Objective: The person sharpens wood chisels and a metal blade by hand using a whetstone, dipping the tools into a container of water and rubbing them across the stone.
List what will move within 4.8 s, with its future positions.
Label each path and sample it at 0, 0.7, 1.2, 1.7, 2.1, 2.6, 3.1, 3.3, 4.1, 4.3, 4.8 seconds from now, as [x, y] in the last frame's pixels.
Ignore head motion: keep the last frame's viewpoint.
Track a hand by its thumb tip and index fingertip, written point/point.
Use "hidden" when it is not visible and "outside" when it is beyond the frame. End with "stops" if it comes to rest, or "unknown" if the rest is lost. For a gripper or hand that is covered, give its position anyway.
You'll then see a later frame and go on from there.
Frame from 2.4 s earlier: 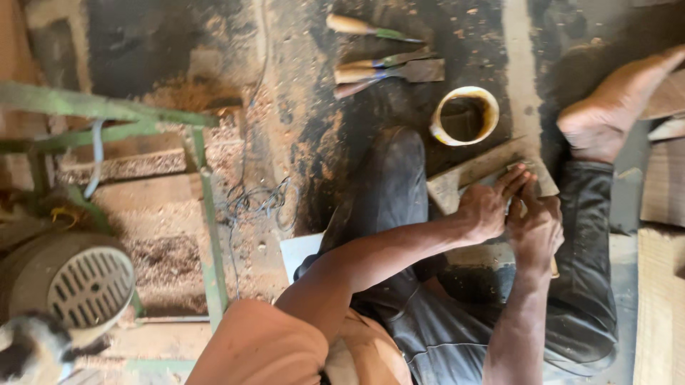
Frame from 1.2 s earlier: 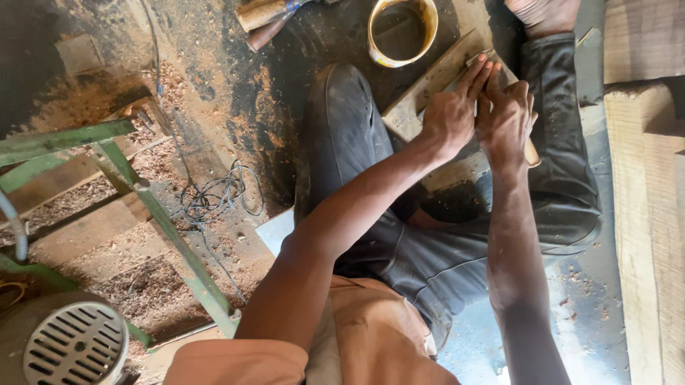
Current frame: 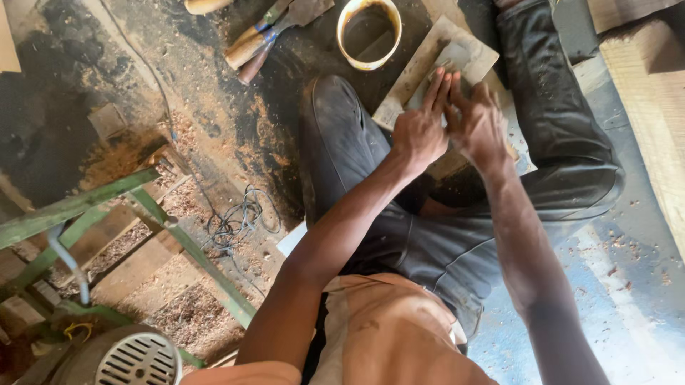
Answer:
wide chisel with wooden handle: [474, 115] [501, 184] [495, 190] [484, 192] [486, 189] [484, 190] [477, 195] [479, 194] [471, 187] [466, 187] [462, 166]
left hand: [440, 123]/[446, 73] [399, 189]/[400, 155] [492, 161]/[485, 121] [496, 158]/[490, 121] [498, 156]/[491, 117] [497, 157]/[494, 119] [503, 163]/[500, 123] [502, 162]/[498, 124] [465, 146]/[454, 125] [451, 136]/[445, 127] [427, 110]/[426, 120]
right hand: [451, 103]/[454, 76] [537, 163]/[508, 156] [517, 158]/[493, 149] [502, 155]/[477, 155] [504, 153]/[475, 149] [498, 154]/[470, 146] [489, 159]/[463, 148] [489, 159]/[463, 147] [476, 170]/[460, 155] [469, 173]/[453, 160] [462, 198]/[472, 180]

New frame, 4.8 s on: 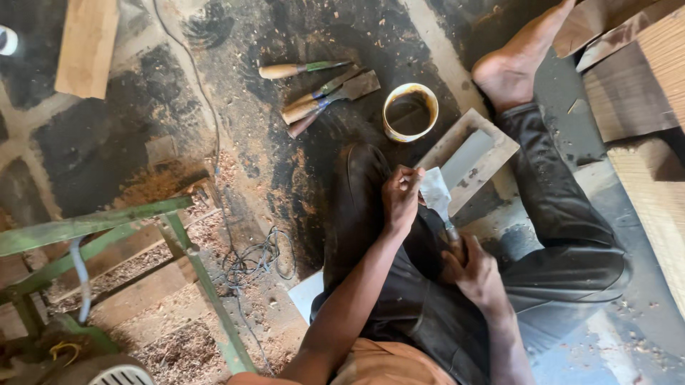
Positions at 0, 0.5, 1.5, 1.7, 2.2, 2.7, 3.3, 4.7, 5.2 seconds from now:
wide chisel with wooden handle: [448, 222] [448, 145] [460, 186] [479, 214] [489, 229] [516, 192] [510, 188] [479, 233] [507, 208]
left hand: [421, 170]/[420, 179] [427, 175]/[432, 173] [454, 203]/[432, 179] [456, 210]/[432, 181] [467, 243]/[467, 203] [499, 213]/[503, 157] [476, 208]/[490, 161] [454, 252]/[457, 201] [477, 230]/[485, 185]
right hand: [447, 252]/[457, 236] [469, 161]/[472, 165] [468, 212]/[477, 198] [490, 242]/[493, 221] [500, 259]/[507, 229] [529, 217]/[536, 198] [523, 209]/[525, 193] [489, 255]/[489, 238] [515, 230]/[516, 212]

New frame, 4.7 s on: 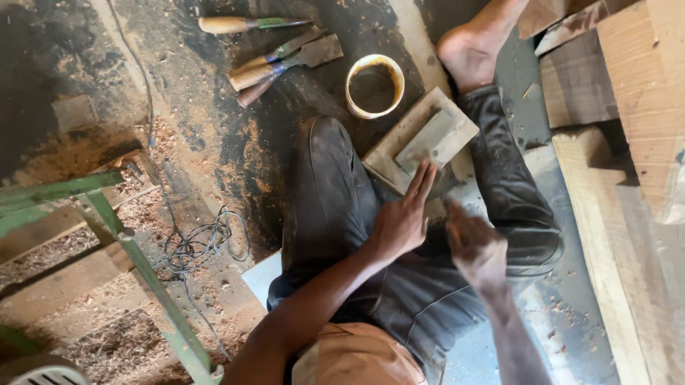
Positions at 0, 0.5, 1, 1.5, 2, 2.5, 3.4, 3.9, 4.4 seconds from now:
wide chisel with wooden handle: [444, 200] [474, 173] [468, 174] [463, 172] [450, 202] [449, 210] [486, 169] [476, 153] [482, 167]
left hand: [417, 217]/[425, 165] [440, 193]/[454, 147] [434, 191]/[449, 140] [434, 190]/[449, 135] [422, 225]/[428, 168] [424, 228]/[428, 175] [448, 185]/[469, 133] [451, 176]/[459, 117] [453, 189]/[460, 130]
right hand: [452, 223]/[453, 205] [479, 196]/[483, 178] [468, 191]/[475, 174] [471, 195]/[477, 176] [458, 222]/[461, 206] [456, 232]/[458, 217] [491, 193]/[497, 174] [483, 178]/[490, 157] [488, 188]/[489, 171]

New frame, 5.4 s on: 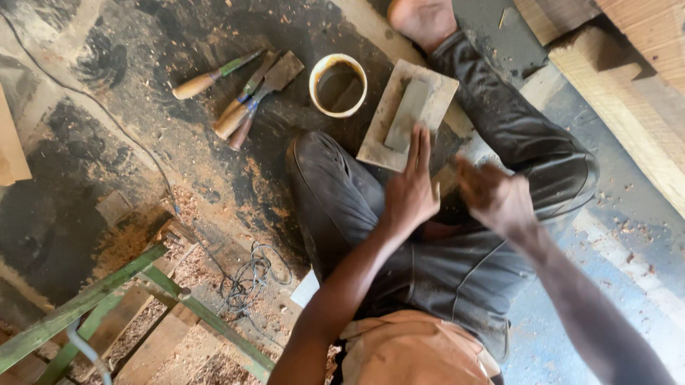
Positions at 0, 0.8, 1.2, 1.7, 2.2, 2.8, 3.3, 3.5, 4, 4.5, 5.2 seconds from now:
wide chisel with wooden handle: [452, 157] [453, 128] [452, 124] [444, 142] [446, 151] [461, 128] [461, 153] [468, 118] [469, 114] [470, 107] [461, 152]
left hand: [439, 181]/[418, 128] [436, 157]/[421, 101] [429, 152]/[425, 97] [420, 166]/[414, 111] [432, 176]/[417, 121] [444, 157]/[430, 99] [441, 180]/[430, 123] [448, 147]/[439, 85] [443, 145]/[438, 84] [451, 140]/[442, 78] [444, 178]/[430, 121]
right hand: [467, 175]/[456, 160] [466, 143]/[459, 130] [466, 138]/[464, 125] [457, 151]/[450, 142] [462, 166]/[456, 151] [477, 138]/[467, 125] [478, 165]/[467, 157] [483, 129]/[476, 118] [483, 133]/[481, 117] [486, 125]/[483, 107] [481, 165]/[467, 150]

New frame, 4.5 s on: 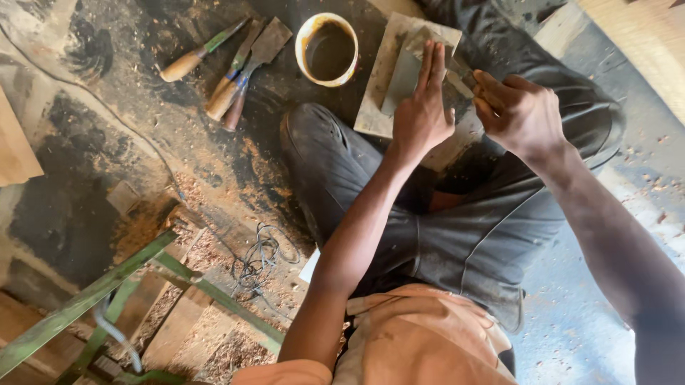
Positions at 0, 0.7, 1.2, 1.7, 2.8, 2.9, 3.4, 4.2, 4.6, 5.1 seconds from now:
wide chisel with wooden handle: [466, 77] [455, 127] [452, 117] [452, 105] [460, 105] [452, 143] [447, 144] [456, 85] [440, 152] [451, 140]
left hand: [449, 114]/[434, 46] [440, 156]/[419, 96] [437, 146]/[419, 86] [440, 134]/[418, 76] [443, 135]/[425, 76] [434, 171]/[416, 116] [427, 176]/[410, 120] [444, 122]/[425, 56] [429, 184]/[407, 127] [418, 177]/[409, 125]
right hand: [482, 97]/[478, 77] [477, 141]/[462, 126] [468, 136]/[458, 117] [467, 124]/[457, 105] [486, 121]/[471, 121] [470, 156]/[461, 156] [461, 158]/[453, 146] [473, 110]/[469, 88] [458, 180]/[454, 155] [479, 143]/[462, 140]

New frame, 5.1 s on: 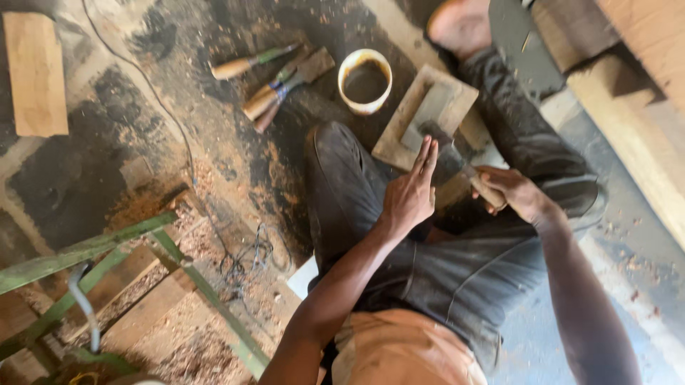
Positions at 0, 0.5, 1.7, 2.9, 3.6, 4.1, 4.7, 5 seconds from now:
wide chisel with wooden handle: [462, 164] [462, 148] [463, 119] [486, 121] [493, 102] [476, 129] [466, 158] [472, 131]
left hand: [430, 191]/[430, 141] [433, 166]/[428, 122] [432, 151]/[431, 99] [446, 153]/[444, 93] [455, 131]/[457, 67] [440, 165]/[431, 110] [430, 185]/[421, 133] [426, 156]/[428, 105]
right hand: [486, 172]/[470, 170] [479, 156]/[469, 154] [439, 111]/[441, 85] [453, 109]/[452, 83] [459, 94]/[458, 73] [445, 120]/[442, 97] [431, 149]/[430, 121] [436, 123]/[436, 97]

